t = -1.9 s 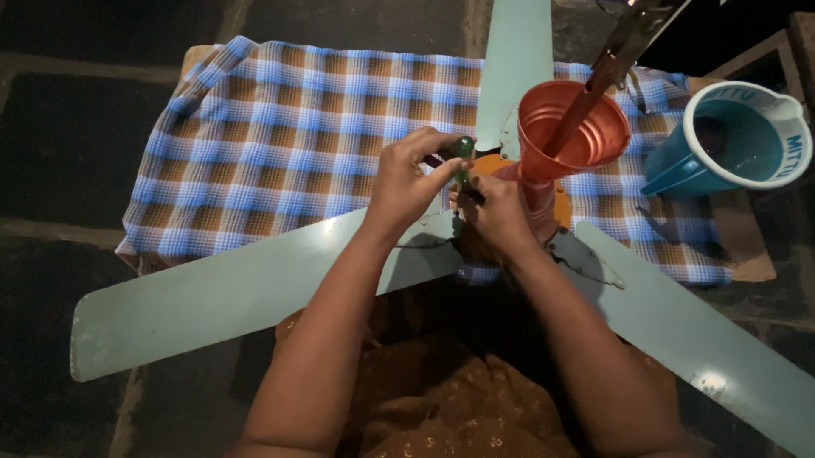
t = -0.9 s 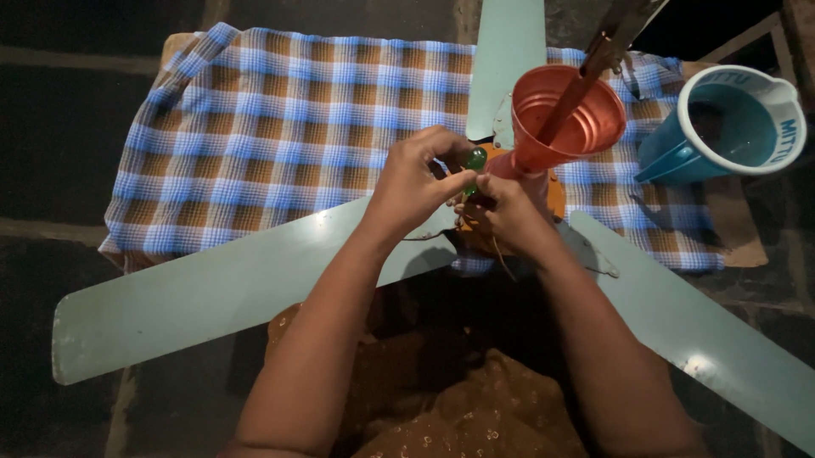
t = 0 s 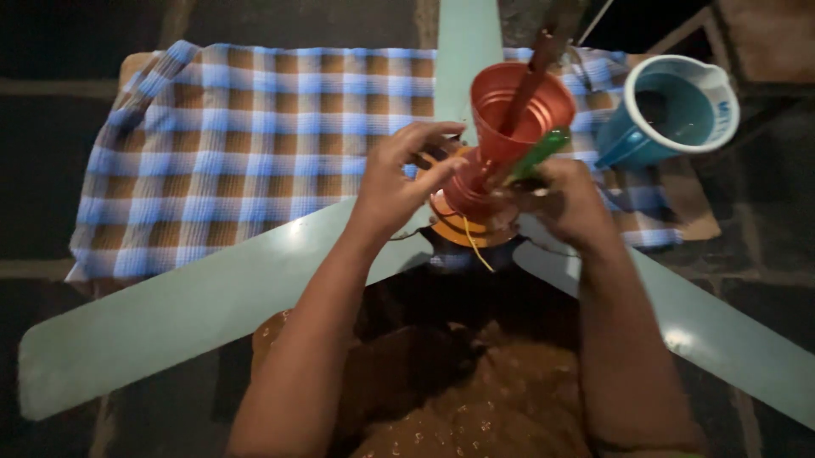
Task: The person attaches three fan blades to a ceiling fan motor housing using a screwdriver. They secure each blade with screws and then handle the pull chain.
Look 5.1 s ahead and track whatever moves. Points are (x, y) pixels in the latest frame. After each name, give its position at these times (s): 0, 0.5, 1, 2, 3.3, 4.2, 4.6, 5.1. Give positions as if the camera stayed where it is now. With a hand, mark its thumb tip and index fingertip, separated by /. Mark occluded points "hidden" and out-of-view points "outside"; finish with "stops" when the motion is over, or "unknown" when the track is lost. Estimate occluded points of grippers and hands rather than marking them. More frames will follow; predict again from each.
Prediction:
green-handled screwdriver: (523, 169) (594, 178) (578, 179) (574, 176) (569, 172) (580, 172) (572, 173) (573, 174)
left hand: (459, 160)/(460, 130) (456, 168)/(461, 149) (478, 172)/(479, 148) (476, 169)/(479, 131) (492, 184)/(491, 157) (505, 193)/(507, 162) (532, 197)/(540, 171) (544, 191)/(553, 161)
right hand: (502, 196)/(498, 179) (568, 197)/(572, 188) (557, 197)/(560, 185) (558, 195)/(555, 185) (546, 193)/(546, 186) (555, 194)/(555, 186) stops

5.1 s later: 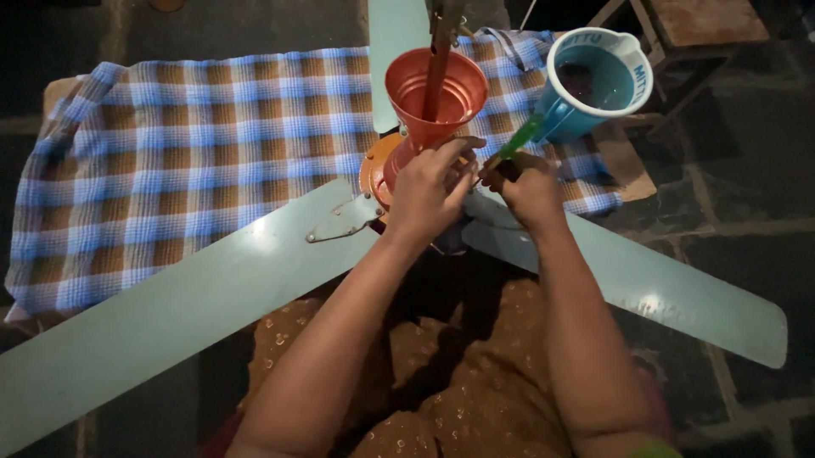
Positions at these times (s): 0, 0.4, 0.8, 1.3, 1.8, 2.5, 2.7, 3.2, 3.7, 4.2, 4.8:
green-handled screwdriver: (504, 154) (496, 154) (493, 158) (492, 154) (489, 159) (481, 161) (487, 164) (504, 148) (499, 153) (497, 148) (696, 253)
left hand: (472, 173)/(476, 143) (504, 162)/(509, 121) (509, 160)/(508, 129) (502, 159)/(505, 128) (499, 165)/(498, 130) (489, 168)/(485, 137) (485, 171)/(494, 138) (489, 164)/(487, 137) (468, 152)/(465, 146) (433, 137)/(428, 134) (349, 253)/(340, 239)
right hand: (486, 172)/(488, 167) (485, 175)/(489, 163) (487, 174)/(493, 170) (488, 175)/(492, 172) (485, 183)/(484, 170) (480, 191)/(479, 179) (477, 191)/(479, 180) (490, 169)/(493, 158) (488, 170)/(489, 160) (484, 164)/(495, 162) (704, 256)/(683, 250)

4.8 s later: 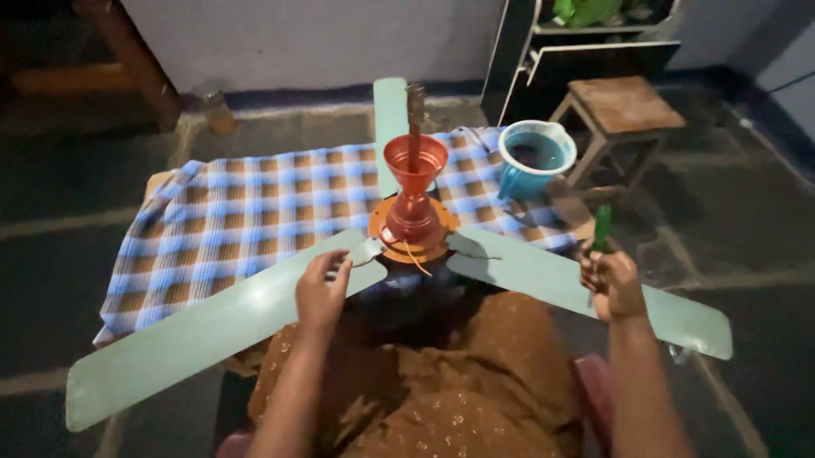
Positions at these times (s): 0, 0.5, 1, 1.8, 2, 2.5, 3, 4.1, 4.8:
green-handled screwdriver: (597, 253) (672, 304) (694, 316) (636, 348) (640, 357) (645, 381) (562, 323) (322, 275) hidden
three-blade ceiling fan: (413, 221) (409, 217) (412, 217) (411, 218) (411, 219) (414, 226) (406, 223) (412, 226) (418, 174)
blue plastic mug with white rim: (532, 159) (532, 159) (532, 159) (532, 159) (532, 159) (532, 159) (532, 159) (535, 171) (370, 229)
left hand: (350, 260)/(345, 251) (324, 313)/(319, 292) (313, 289)/(317, 279) (363, 279)/(349, 278) (452, 312)/(424, 288) (481, 334)/(455, 292) (483, 335)/(475, 314) (301, 258)/(328, 279) (351, 263)/(356, 272)
right hand: (601, 253)/(590, 253) (645, 300)/(666, 306) (665, 314)/(692, 324) (626, 360)/(629, 369) (626, 369)/(617, 363) (622, 391)/(608, 378) (553, 334)/(555, 329) (547, 189)/(558, 183) (429, 250)/(420, 238)

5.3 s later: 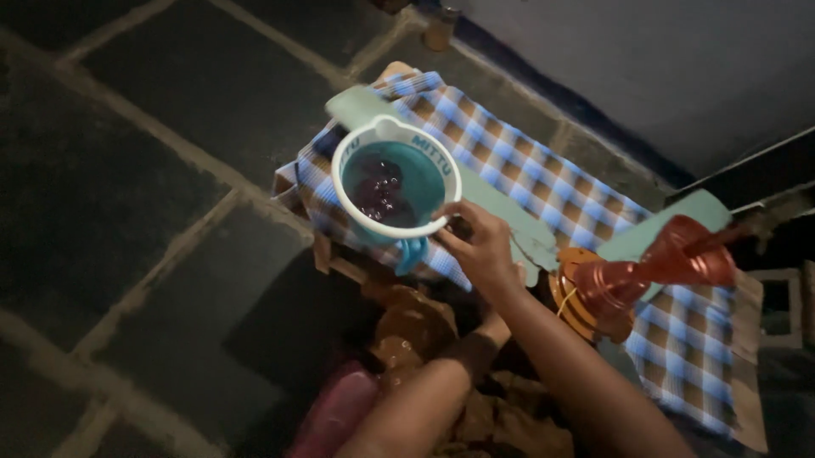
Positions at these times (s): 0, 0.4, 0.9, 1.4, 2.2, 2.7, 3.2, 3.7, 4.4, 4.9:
green-handled screwdriver: hidden (518, 256) (552, 288) (596, 329) (752, 304) (715, 287) (718, 287) (722, 282) (720, 262) (718, 254)
three-blade ceiling fan: (596, 290) (590, 292) (606, 294) (650, 311) (651, 306) (648, 304) stops
blue plastic mug with white rim: (396, 188) (357, 156) (392, 165) stops
left hand: (529, 270)/(518, 255) (530, 245)/(487, 232) (510, 283)/(517, 248) (578, 279)/(589, 291) (644, 336)/(642, 268) (643, 332)/(644, 264) (642, 333)/(642, 266) (635, 331)/(641, 267) (644, 334)/(638, 267) (647, 335)/(634, 266)
right hand: (436, 229)/(439, 213) (384, 195)/(391, 181) (442, 226)/(442, 179) (612, 379)/(618, 354) (708, 298)/(709, 293) (679, 292)/(685, 282) (681, 294)/(682, 284) (682, 294)/(685, 281) (672, 274)/(677, 256) (663, 273)/(674, 248)

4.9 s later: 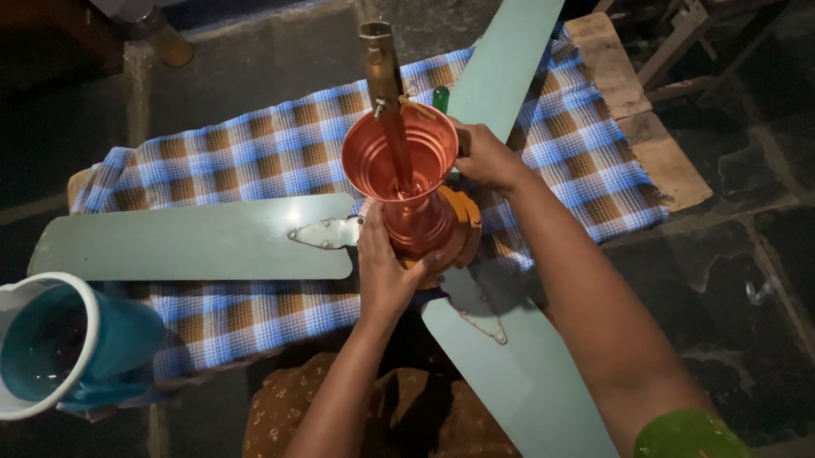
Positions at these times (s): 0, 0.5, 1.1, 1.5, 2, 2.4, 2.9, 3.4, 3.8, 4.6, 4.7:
green-handled screwdriver: (441, 108) (488, 152) (532, 192) (525, 182) stops
three-blade ceiling fan: (419, 225) (417, 224) (423, 234) (430, 226) (432, 224) (433, 227) (435, 224) (435, 204) (429, 199) (428, 196) (423, 193)
blue plastic mug with white rim: (61, 345) (61, 345) (61, 345) (61, 345) (61, 345) (61, 345) (107, 317) (52, 341) (109, 250) (90, 265) (104, 258)
left hand: (447, 254)/(380, 197) (445, 253)/(379, 197) (455, 261)/(386, 203) (453, 269)/(386, 209) (451, 277)/(387, 217) (421, 257)/(367, 210) (87, 357)/(82, 353) outside (44, 305)/(54, 291) (79, 303)/outside (154, 341)/(77, 311)
right hand: (430, 161)/(422, 123) (443, 166)/(440, 141) (532, 207)/(540, 197) (530, 450)/(534, 323) (587, 446)/(562, 324) (585, 419)/(569, 315) (574, 408)/(562, 320) (615, 345)/(583, 265) (624, 299)/(587, 220) (606, 254)/(592, 196) (597, 250)/(594, 197)

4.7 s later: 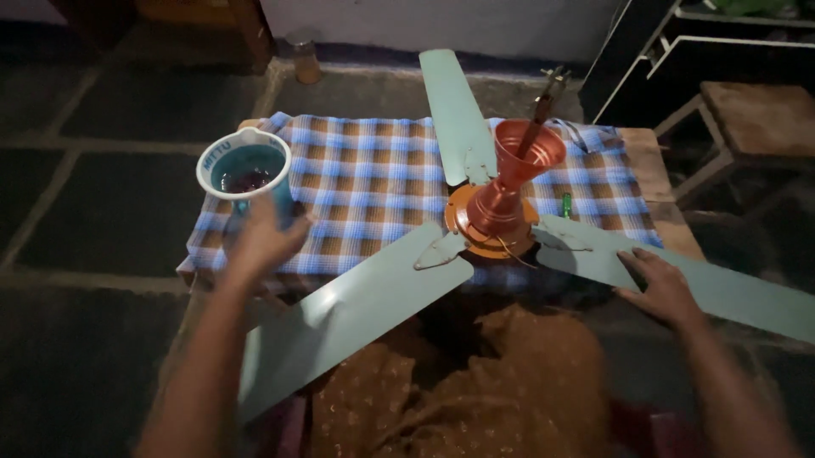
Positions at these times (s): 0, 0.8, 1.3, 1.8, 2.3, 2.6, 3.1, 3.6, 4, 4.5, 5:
three-blade ceiling fan: (492, 215) (502, 217) (512, 215) (517, 195) stops
left hand: (308, 224)/(262, 192) (382, 311)/(365, 240) (455, 217)/(442, 187) (539, 131)/(542, 110) (530, 131)/(527, 125) stops
right hand: (617, 293)/(623, 252) (578, 231)/(593, 204) (529, 133)/(547, 120) (538, 142)/(538, 125) (547, 133)/(548, 121) (555, 137)/(552, 128) (576, 130)/(575, 100) (576, 133)/(569, 113) (572, 131)/(564, 121) (564, 132)/(557, 125) (568, 135)/(564, 122)

